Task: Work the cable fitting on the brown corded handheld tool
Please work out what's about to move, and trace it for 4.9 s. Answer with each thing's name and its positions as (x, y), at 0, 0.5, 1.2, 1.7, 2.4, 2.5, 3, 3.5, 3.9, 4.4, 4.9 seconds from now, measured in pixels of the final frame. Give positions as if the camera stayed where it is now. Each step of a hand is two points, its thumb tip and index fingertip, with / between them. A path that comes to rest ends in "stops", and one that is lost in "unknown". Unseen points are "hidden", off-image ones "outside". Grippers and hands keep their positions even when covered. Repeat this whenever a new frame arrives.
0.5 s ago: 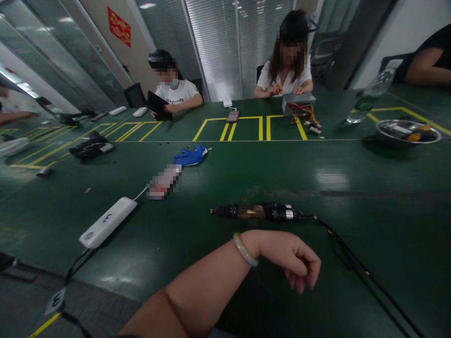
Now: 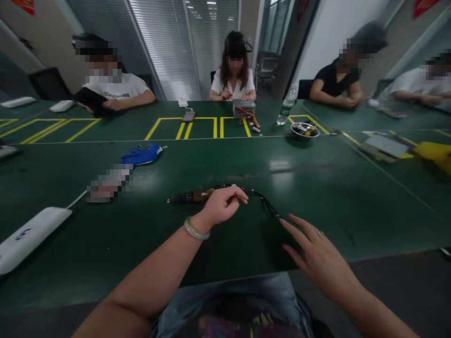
brown corded electric screwdriver: (204, 195) (205, 198) (195, 207) (192, 203) (193, 203) (193, 203) (194, 203) (196, 203) (194, 202) (198, 201) (198, 201)
left hand: (237, 201)/(246, 199) (238, 201)/(232, 190) (236, 203)/(237, 197) (230, 196)/(232, 193) (236, 201)/(235, 197) stops
right hand: (289, 244)/(283, 221) (265, 217)/(266, 216) (237, 200)/(240, 200) (243, 196)/(246, 198) (247, 201)/(247, 202) (247, 200)/(247, 201) (245, 201)/(243, 200) stops

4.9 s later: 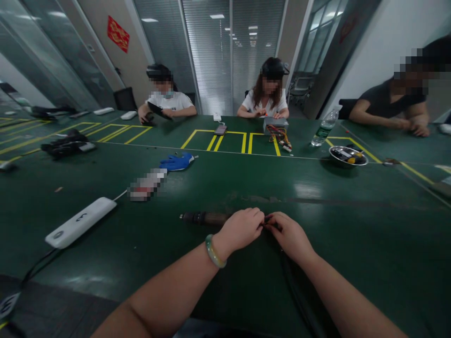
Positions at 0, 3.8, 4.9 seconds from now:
brown corded electric screwdriver: (220, 219) hidden (235, 202)
left hand: (262, 227)/(261, 226) (263, 253)/(265, 264) (263, 217)/(268, 204)

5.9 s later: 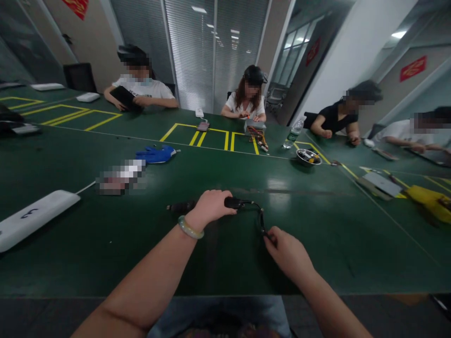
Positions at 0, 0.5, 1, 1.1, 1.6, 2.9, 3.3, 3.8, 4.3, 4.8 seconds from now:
left hand: (236, 212)/(232, 199) (242, 207)/(247, 199) (242, 204)/(243, 200) (242, 204)/(243, 201) (243, 204)/(245, 201) (241, 211)/(243, 208) stops
right hand: (267, 236)/(269, 239) (254, 216)/(254, 218) (250, 202)/(250, 203) (251, 205)/(250, 205) (252, 208)/(251, 207) (253, 215)/(254, 214) (250, 215)/(248, 213) (249, 213)/(248, 212) (249, 210)/(249, 211) (249, 208)/(248, 209)

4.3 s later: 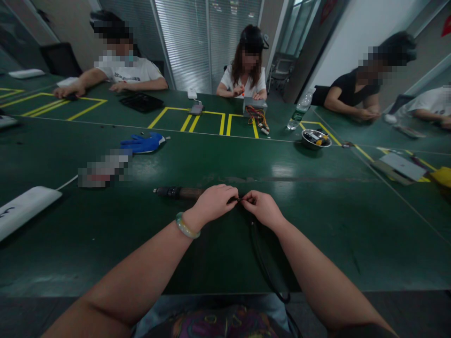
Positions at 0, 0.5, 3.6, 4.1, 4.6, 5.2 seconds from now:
brown corded electric screwdriver: (195, 193) (194, 193) hidden hidden hidden (210, 187)
left hand: (236, 202)/(237, 199) (236, 201)/(237, 199) (241, 220)/(251, 222) (243, 224)/(253, 225) (249, 238)/(262, 239) (237, 205)/(243, 202)

